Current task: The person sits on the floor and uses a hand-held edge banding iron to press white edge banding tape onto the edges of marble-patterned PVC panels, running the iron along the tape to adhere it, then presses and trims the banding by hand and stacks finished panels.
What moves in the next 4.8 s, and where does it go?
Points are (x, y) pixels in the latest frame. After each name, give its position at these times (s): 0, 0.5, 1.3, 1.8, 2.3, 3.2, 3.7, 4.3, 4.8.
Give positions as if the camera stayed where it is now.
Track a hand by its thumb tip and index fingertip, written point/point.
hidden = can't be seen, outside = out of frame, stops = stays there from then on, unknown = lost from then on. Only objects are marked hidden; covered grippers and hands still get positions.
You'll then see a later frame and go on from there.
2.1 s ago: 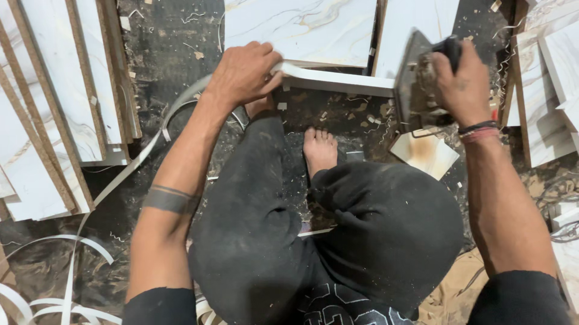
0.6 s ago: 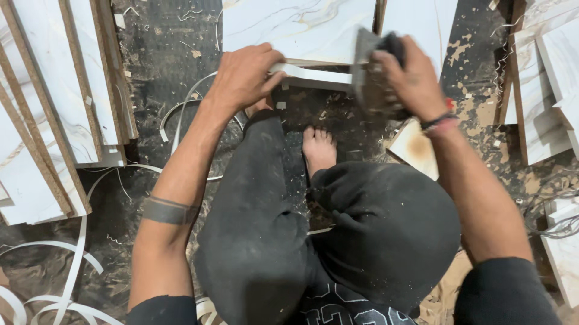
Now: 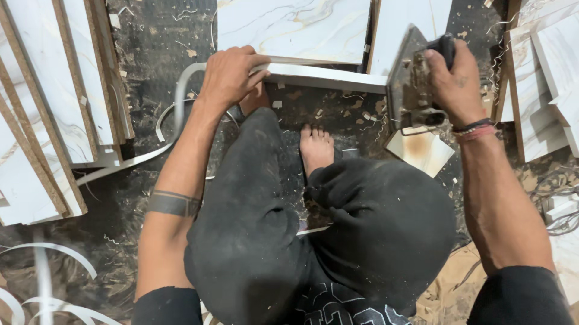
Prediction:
metal iron with black handle: (416, 79) (325, 72) (255, 73) (252, 71) (260, 70) (386, 73) (439, 131) (433, 143) (433, 143)
white marble-patterned panel: (330, 79) (301, 74) (360, 81) (364, 78) (366, 79) (326, 77) (342, 80) (326, 78) (341, 80)
long white edge banding tape: (172, 143) (151, 115) (147, 123) (157, 119) (157, 117) (166, 111) (174, 108) (170, 111) (169, 111)
left hand: (268, 72)/(266, 62) (268, 71)/(264, 62) (267, 63)/(259, 62) (265, 60)/(264, 55) (254, 62)/(267, 56) (263, 72)/(263, 59) stops
right hand: (429, 52)/(437, 56) (330, 40)/(349, 43) (268, 27)/(292, 27) (266, 24)/(286, 29) (266, 26)/(287, 30) (390, 51)/(401, 54) (432, 116)/(435, 110) (368, 88)/(377, 73) (393, 56)/(391, 57)

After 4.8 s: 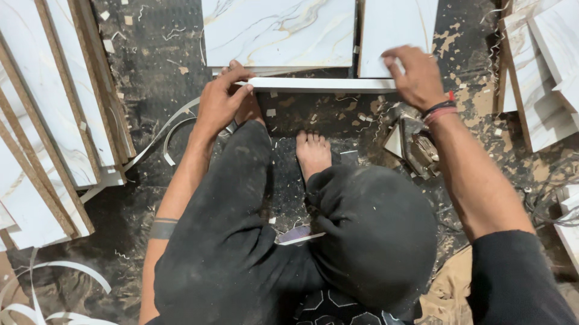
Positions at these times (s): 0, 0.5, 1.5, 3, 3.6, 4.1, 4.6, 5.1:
white marble-patterned panel: (330, 86) (340, 82) (314, 82) (331, 86) (344, 84) (337, 56) (329, 67) (334, 65)
long white edge banding tape: (163, 131) (164, 122) (169, 127) (178, 119) (169, 125) (160, 138) (109, 216) (131, 197)
left hand: (249, 88)/(251, 75) (250, 86)/(251, 73) (278, 97)/(278, 69) (265, 86)/(271, 76) (267, 80)/(273, 63) (295, 46)/(295, 27) (286, 70)/(281, 50) (285, 58)/(281, 39)
right hand: (382, 57)/(380, 57) (259, 66)/(269, 26) (308, 68)/(319, 74) (368, 102)/(370, 63) (293, 82)/(283, 53) (350, 68)/(360, 41) (350, 74)/(363, 53) (424, 122)/(439, 126)

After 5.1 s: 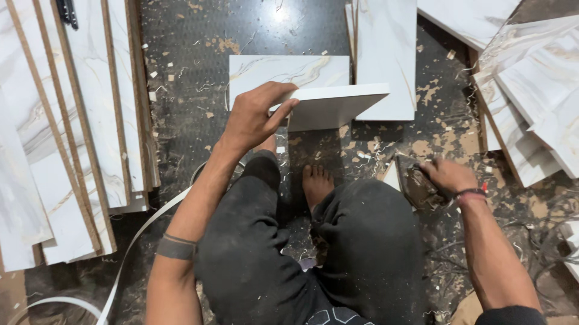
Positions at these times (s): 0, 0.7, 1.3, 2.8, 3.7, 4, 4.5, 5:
metal iron with black handle: (420, 183) (441, 112) (366, 94) (295, 107) (330, 103) (394, 94) (274, 109) (412, 95)
white marble-patterned panel: (333, 107) (328, 107) (314, 110) (300, 120) (314, 112) (332, 107) (312, 131) (331, 106)
long white edge banding tape: (167, 206) (165, 211) (159, 214) (152, 219) (168, 202) (173, 198) stops
left hand: (295, 101)/(292, 88) (293, 99)/(291, 86) (294, 97)/(291, 85) (289, 92)/(286, 89) (305, 113)/(301, 105) (309, 113)/(304, 102) (290, 114)/(290, 107) (306, 113)/(301, 102)
right hand: (418, 161)/(433, 165) (481, 78)/(471, 91) (386, 32)/(392, 45) (329, 36)/(350, 47) (351, 48)/(372, 43) (422, 38)/(440, 47) (275, 57)/(298, 52) (434, 45)/(443, 59)

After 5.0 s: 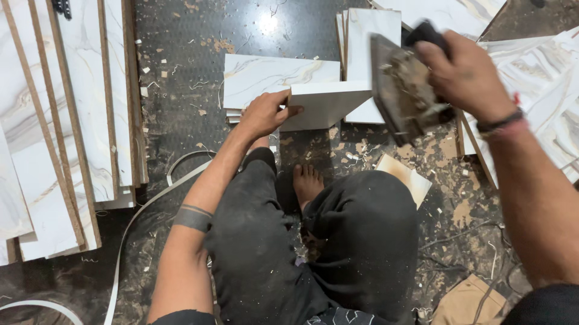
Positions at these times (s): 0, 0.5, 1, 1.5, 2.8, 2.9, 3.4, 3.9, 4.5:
metal iron with black handle: (407, 86) (396, 174) (410, 180) stops
white marble-patterned panel: (326, 104) (325, 101) (326, 106) (342, 91) (332, 113) (335, 112) (355, 154) (393, 162) (378, 72)
left hand: (302, 109)/(297, 99) (297, 94)/(296, 81) (302, 108)/(299, 91) (298, 116)/(292, 104) (307, 117)/(303, 103) (310, 116)/(307, 102) (308, 183)/(322, 156) (289, 164)/(289, 155) (289, 157)/(289, 151)
right hand: (423, 47)/(430, 62) (395, 166)/(402, 161) (375, 67)/(369, 63) (243, 92)/(252, 64) (347, 19)/(323, 16) (362, 63)/(360, 49) (381, 161)/(379, 148) (434, 199)/(436, 179) (388, 104)/(382, 101)

